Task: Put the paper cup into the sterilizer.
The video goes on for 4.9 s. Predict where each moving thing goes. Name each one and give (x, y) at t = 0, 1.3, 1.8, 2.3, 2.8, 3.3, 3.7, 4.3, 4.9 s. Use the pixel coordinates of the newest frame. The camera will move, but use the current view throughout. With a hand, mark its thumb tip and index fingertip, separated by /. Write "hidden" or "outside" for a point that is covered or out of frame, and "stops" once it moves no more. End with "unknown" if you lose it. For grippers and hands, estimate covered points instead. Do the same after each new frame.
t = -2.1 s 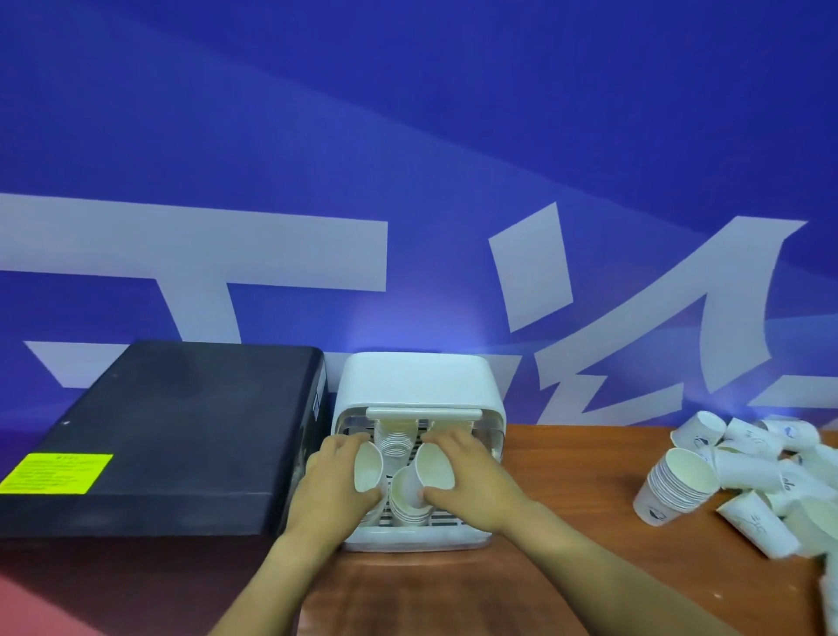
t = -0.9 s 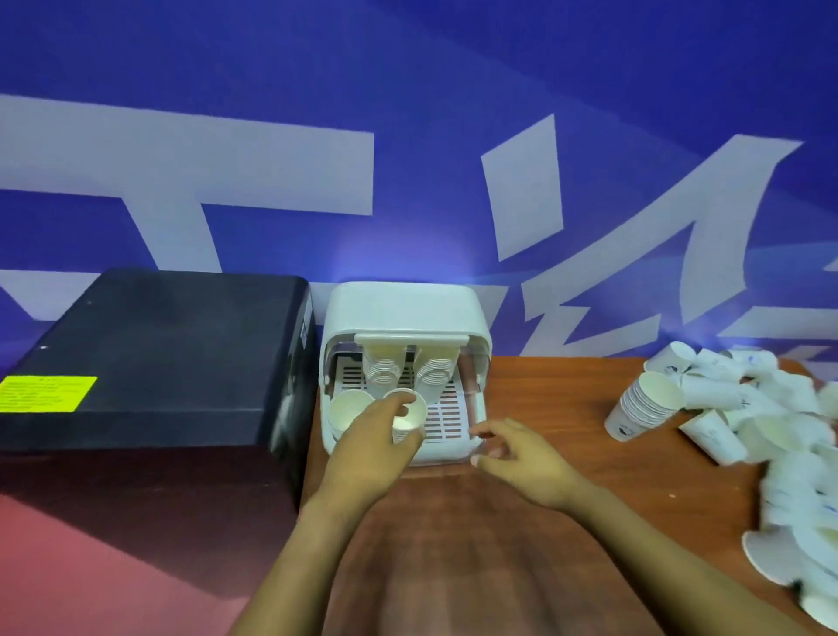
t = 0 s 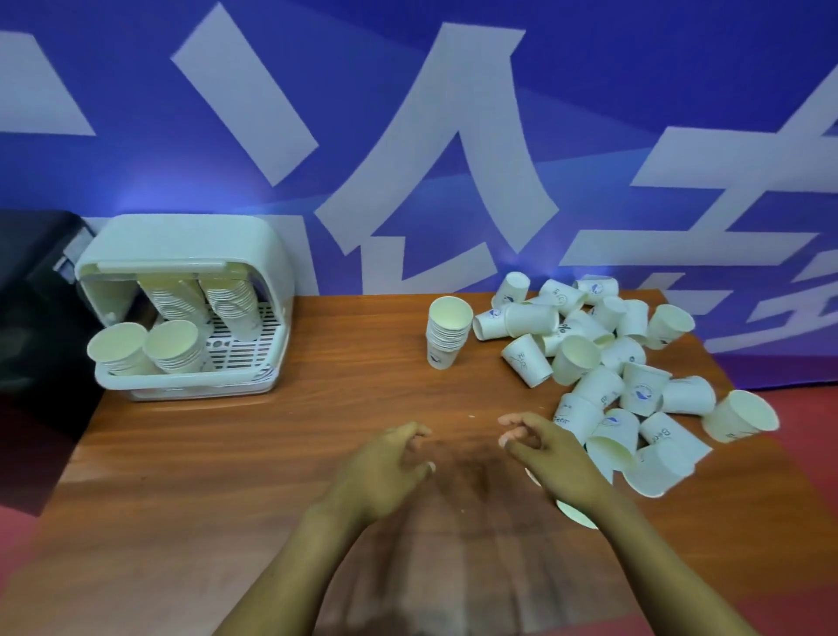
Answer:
white paper cup: hidden (561, 450) (533, 433) (435, 409) (315, 403) (269, 393) (257, 367) (30, 306) (73, 311)
white paper cup: (576, 416) (578, 427) (570, 411) (524, 388) (396, 393) (351, 370) (336, 354) (114, 310) (108, 304)
left hand: (432, 464)/(433, 432) (592, 456)/(548, 425) (545, 426)/(513, 412) (452, 434)/(409, 381) (321, 442)/(300, 376) (295, 410)/(254, 371) (271, 394)/(255, 350) (62, 331)/(47, 280) (96, 336)/(87, 296)
right hand: (501, 441)/(496, 425) (596, 418)/(559, 394) (582, 419)/(552, 386) (525, 406)/(512, 362) (403, 417)/(406, 350) (355, 393)/(362, 330) (346, 383)/(366, 323) (159, 343)/(181, 278) (149, 342)/(152, 280)

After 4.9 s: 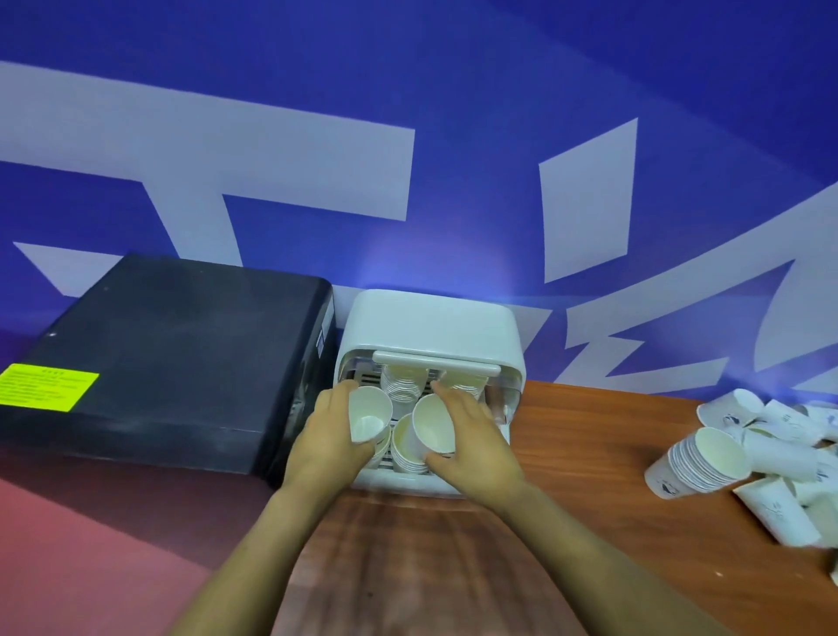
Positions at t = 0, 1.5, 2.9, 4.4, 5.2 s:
white paper cup: (369, 414) (363, 431) stops
paper cup with percent sign: outside outside outside (742, 543) (596, 560)
paper cup with black print: outside outside outside (799, 540) (715, 541)
left hand: (374, 438)/(361, 387) (634, 578)/(628, 542) outside (799, 582)/(751, 493) (664, 559)/(619, 511)
right hand: (427, 453)/(430, 379) (712, 598)/(693, 565) outside outside (743, 552)/(721, 492)

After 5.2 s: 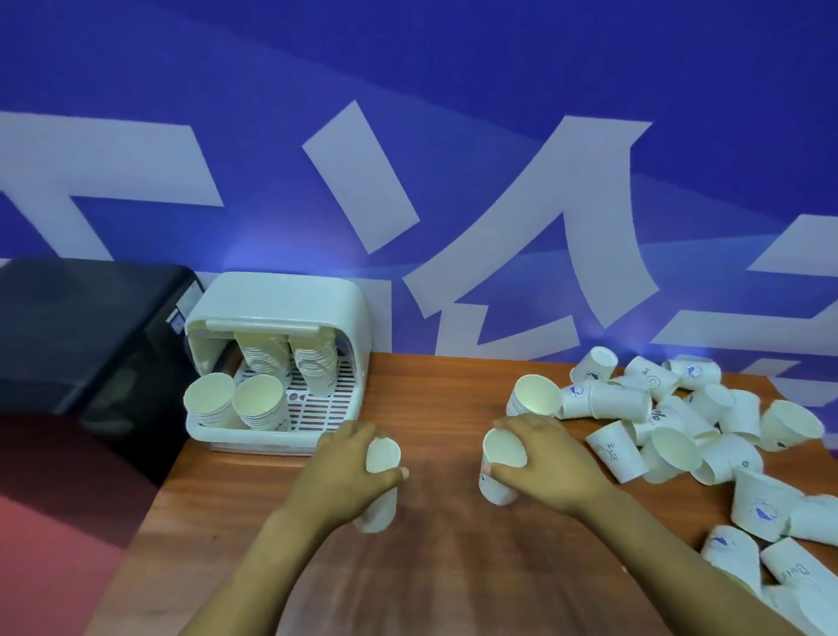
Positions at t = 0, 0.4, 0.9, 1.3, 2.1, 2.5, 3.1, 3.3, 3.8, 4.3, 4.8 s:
paper cup with percent sign: (380, 483) (224, 431) (175, 393) (178, 366) (231, 399) (218, 390) (209, 393) stops
paper cup with black print: (501, 466) (320, 432) (269, 394) (236, 374) (254, 399) stops
white paper cup: (670, 455) (670, 455) (670, 455) (670, 455) (670, 455) (670, 455) (670, 455) (670, 455) (670, 455) (660, 454) (644, 453)
left hand: (407, 467)/(389, 435) (244, 420)/(246, 375) (180, 402)/(187, 356) (182, 369)/(180, 331) (229, 400)/(227, 367) (215, 399)/(220, 362) (333, 469)/(342, 439) (454, 505)/(453, 473) (568, 469)/(566, 443) (629, 467)/(632, 430) (618, 438)/(640, 409)
right hand: (484, 460)/(489, 416) (306, 428)/(328, 387) (247, 408)/(270, 368) (216, 383)/(232, 338) (232, 403)/(248, 368) (247, 404)/(262, 380) (394, 477)/(394, 455) (511, 519)/(505, 496) (619, 508)/(611, 489) (676, 460)/(672, 420) (666, 456)/(670, 411)

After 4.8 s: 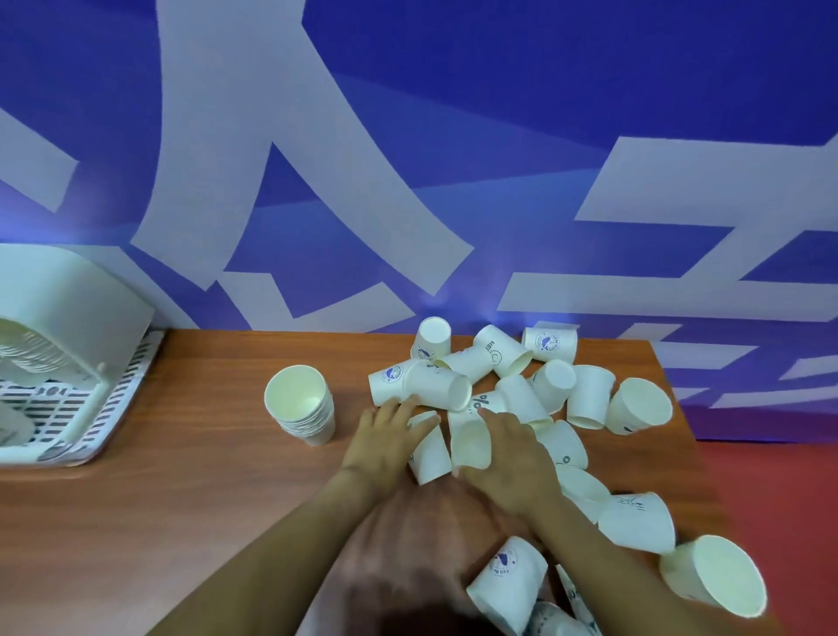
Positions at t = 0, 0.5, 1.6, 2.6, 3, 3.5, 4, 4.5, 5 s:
paper cup with black print: (428, 449) (429, 463) (158, 526) outside outside outside outside outside outside
white paper cup: (470, 445) (472, 450) (293, 488) (91, 466) outside outside outside outside outside
left hand: (401, 442)/(439, 403) (407, 451)/(434, 417) (117, 547)/(136, 433) outside outside outside outside outside outside
right hand: (453, 463)/(481, 402) (457, 464)/(480, 404) (211, 546)/(264, 469) outside/(47, 412) outside outside outside outside outside

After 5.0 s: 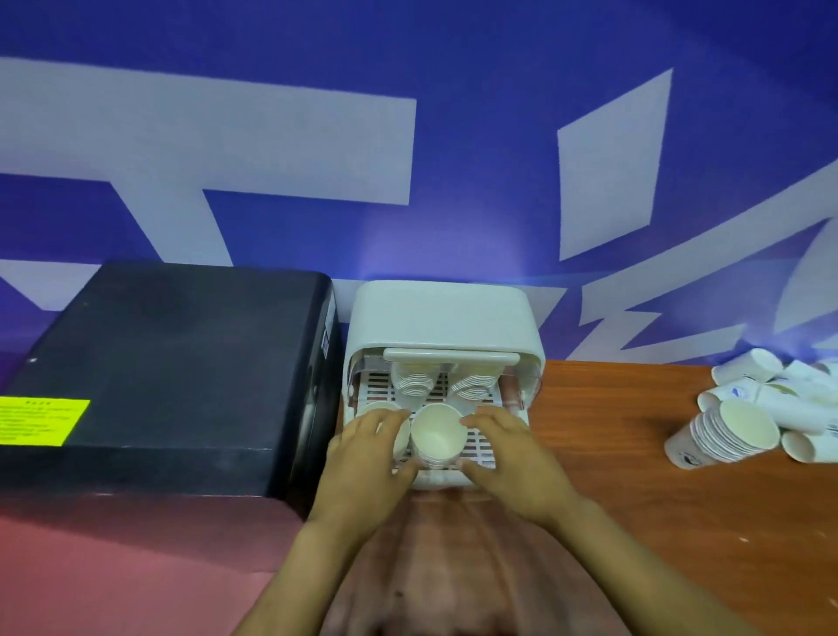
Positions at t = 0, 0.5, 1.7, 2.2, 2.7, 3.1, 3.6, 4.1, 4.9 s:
paper cup with blue logo: outside outside outside outside outside outside outside (814, 569) (748, 535)
paper cup with blue logo: outside outside outside outside outside outside outside outside (793, 510)
left hand: (419, 451)/(411, 401) (616, 549)/(599, 496) outside outside outside outside outside outside/(812, 491) (787, 541)/(746, 457)
right hand: (456, 461)/(457, 410) (651, 551)/(622, 505) outside outside outside outside outside outside (818, 514)/(800, 448)

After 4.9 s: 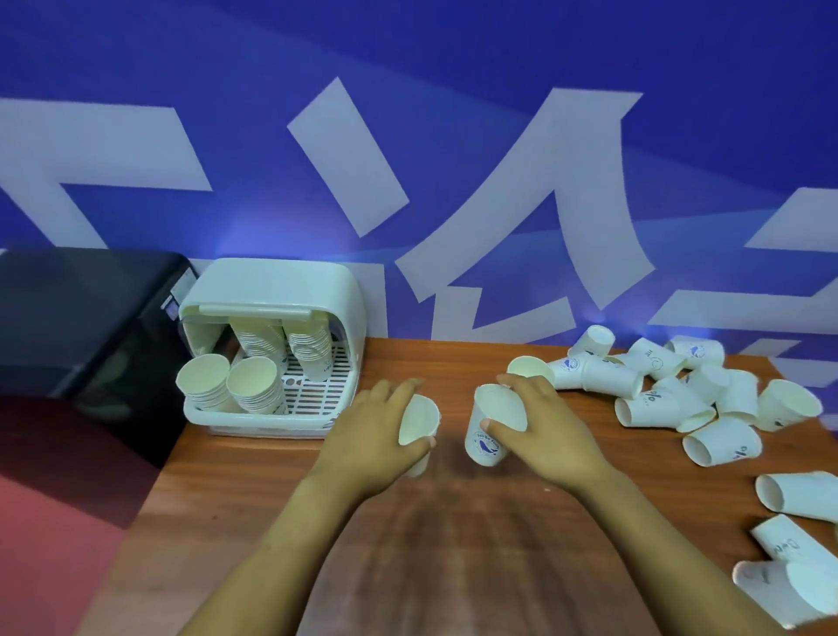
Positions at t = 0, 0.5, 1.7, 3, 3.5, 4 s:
paper cup with blue logo: (419, 431) (206, 405) (193, 362) (204, 372) stops
paper cup with blue logo: (494, 425) (297, 397) (237, 365) (248, 374) stops
left hand: (434, 430)/(425, 370) (223, 400)/(221, 349) (197, 370)/(196, 337) (223, 397)/(232, 364) (441, 482)/(440, 453) (567, 492)/(562, 468)
right hand: (485, 418)/(496, 372) (285, 401)/(305, 354) (223, 375)/(241, 336) (286, 428)/(299, 393) (505, 505)/(503, 478) (658, 538)/(651, 509)

